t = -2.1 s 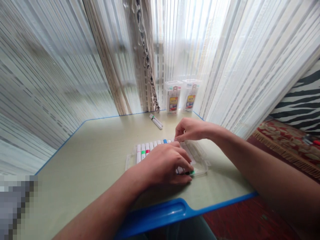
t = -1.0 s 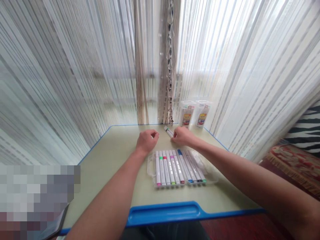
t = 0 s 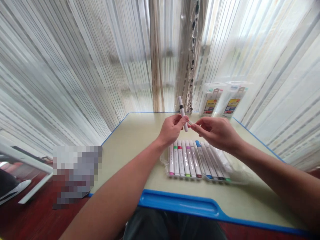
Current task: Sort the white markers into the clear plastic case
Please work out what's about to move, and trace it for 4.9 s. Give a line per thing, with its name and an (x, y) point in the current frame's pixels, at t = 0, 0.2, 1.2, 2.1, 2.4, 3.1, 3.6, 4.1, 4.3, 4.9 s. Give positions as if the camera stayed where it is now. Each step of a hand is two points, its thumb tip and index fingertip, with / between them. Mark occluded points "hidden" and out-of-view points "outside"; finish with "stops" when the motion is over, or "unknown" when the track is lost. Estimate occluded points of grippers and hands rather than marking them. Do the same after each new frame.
white marker with black band: (183, 114) (183, 114) (208, 137) (200, 123) (200, 120) (205, 118) (206, 117) (204, 119) (202, 123) (199, 125)
left hand: (191, 116)/(189, 123) (192, 117)/(188, 123) (202, 125)/(199, 133) (196, 125)/(195, 122) (194, 121)/(192, 119) (192, 118)/(197, 115) (193, 118)/(197, 115) (197, 122)/(192, 120) (198, 126)/(194, 125) (198, 125)/(196, 124)
right hand: (190, 126)/(195, 132) (194, 120)/(196, 124) (194, 120)/(193, 126) (193, 124)/(199, 126) (195, 123)/(200, 123) (204, 119)/(207, 121) (204, 118)/(208, 122) (201, 122)/(204, 122) (199, 125)/(200, 125) (194, 127)/(198, 127)

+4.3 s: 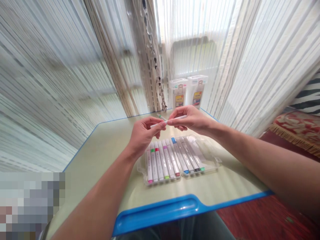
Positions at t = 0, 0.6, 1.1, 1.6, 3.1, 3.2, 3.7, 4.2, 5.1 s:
white marker with black band: (170, 121) (169, 123) (157, 116) (158, 114) (162, 115) (161, 117) (166, 112) (170, 113) (167, 119)
left hand: (168, 125)/(165, 124) (167, 125)/(167, 124) (155, 117)/(154, 117) (152, 115)/(151, 116) (154, 113)/(157, 117) (160, 116)/(158, 119) (155, 113)/(161, 112) (162, 117)/(167, 113) (166, 120)/(162, 123)
right hand: (168, 125)/(171, 123) (164, 127)/(170, 126) (169, 114)/(168, 114) (173, 110)/(167, 110) (171, 108)/(172, 115) (170, 110)/(172, 115) (174, 105)/(176, 109) (174, 104)/(177, 109) (166, 121)/(167, 121)

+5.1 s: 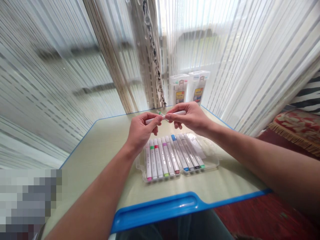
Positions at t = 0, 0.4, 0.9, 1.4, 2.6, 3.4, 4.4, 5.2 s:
white marker with black band: (167, 117) (158, 111) (161, 108) (169, 119) (162, 112) (159, 112) (164, 115) (164, 113)
left hand: (165, 117)/(161, 121) (151, 110)/(151, 112) (150, 109)/(152, 110) (168, 120)/(164, 121) (159, 114)/(156, 114) (155, 111)/(153, 113) (162, 115)/(157, 119) (156, 113)/(158, 113)
right hand: (165, 119)/(167, 118) (171, 105)/(169, 107) (172, 105)/(172, 107) (164, 120)/(169, 119) (170, 108)/(170, 109) (170, 105)/(168, 107) (168, 110)/(170, 113) (168, 109)/(171, 113)

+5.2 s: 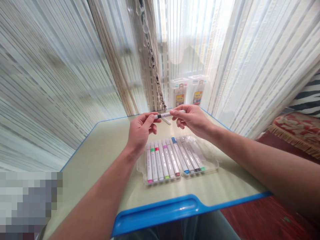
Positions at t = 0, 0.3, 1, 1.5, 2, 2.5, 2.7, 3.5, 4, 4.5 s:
white marker with black band: (165, 115) (167, 113) (170, 118) (156, 113) (155, 112) (157, 113) (164, 116) (161, 116) (156, 120) (159, 126)
left hand: (157, 116)/(159, 115) (156, 114)/(160, 112) (165, 119)/(165, 117) (148, 113)/(148, 113) (141, 112)/(144, 112) (144, 107)/(149, 108) (155, 112)/(161, 111) (151, 112)/(154, 113) (147, 117)/(148, 117) (155, 123)/(156, 124)
right hand: (168, 112)/(172, 115) (168, 113)/(172, 114) (165, 120)/(172, 120) (168, 110)/(167, 110) (169, 110)/(166, 109) (167, 120)/(167, 120) (169, 120)/(168, 121) (169, 122)/(169, 122) (163, 127)/(161, 121) (162, 131)/(158, 128)

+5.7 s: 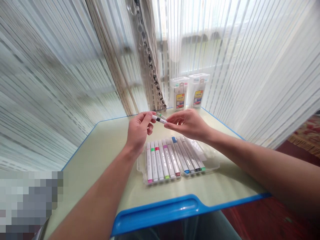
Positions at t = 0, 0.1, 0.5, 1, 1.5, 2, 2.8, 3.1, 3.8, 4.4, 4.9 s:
white marker with black band: (162, 121) (163, 122) (169, 120) (192, 135) (195, 146) (199, 153) hidden hidden (199, 154) stops
white marker with green band: (162, 117) (162, 117) (162, 117) (162, 117) (162, 117) (162, 117) (162, 117) (162, 117) (162, 117) (165, 127) (165, 128)
left hand: (154, 112)/(156, 115) (158, 114)/(160, 116) (161, 116)/(164, 116) (166, 122)/(168, 122) (186, 143)/(192, 145) (191, 151)/(193, 152) (211, 176)/(208, 167) (208, 175)/(208, 171) (179, 137)/(178, 142) (148, 126)/(148, 126) (155, 132)/(155, 127)
right hand: (164, 126)/(165, 126) (164, 127)/(164, 126) (167, 123)/(165, 122) (180, 124)/(175, 121) (187, 136)/(182, 130) (188, 134)/(188, 136) (190, 138)/(190, 138) (190, 139)/(189, 137) (168, 125)/(166, 129) (174, 126)/(178, 128) (177, 126)/(177, 128)

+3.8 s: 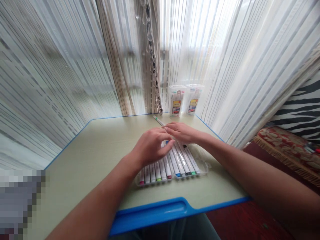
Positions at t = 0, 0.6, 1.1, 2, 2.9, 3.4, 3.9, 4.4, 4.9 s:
white marker with green band: (160, 122) (162, 130) (161, 131) (165, 125) (163, 124) (162, 122) (161, 122) (162, 125) (166, 128)
left hand: (173, 141)/(172, 146) (144, 128)/(144, 128) (150, 134)/(150, 130) (156, 131)/(158, 124) (151, 120)/(152, 124) (153, 128)/(152, 122) (154, 125)/(150, 126) (159, 129)/(152, 128) (165, 130)/(164, 131)
right hand: (164, 129)/(161, 133) (169, 130)/(173, 133) (172, 131)/(171, 133) (170, 126)/(170, 127) (169, 125)/(170, 126) (170, 122)/(170, 123) (169, 121)/(170, 121) (166, 127)/(167, 126) (160, 132)/(166, 132)

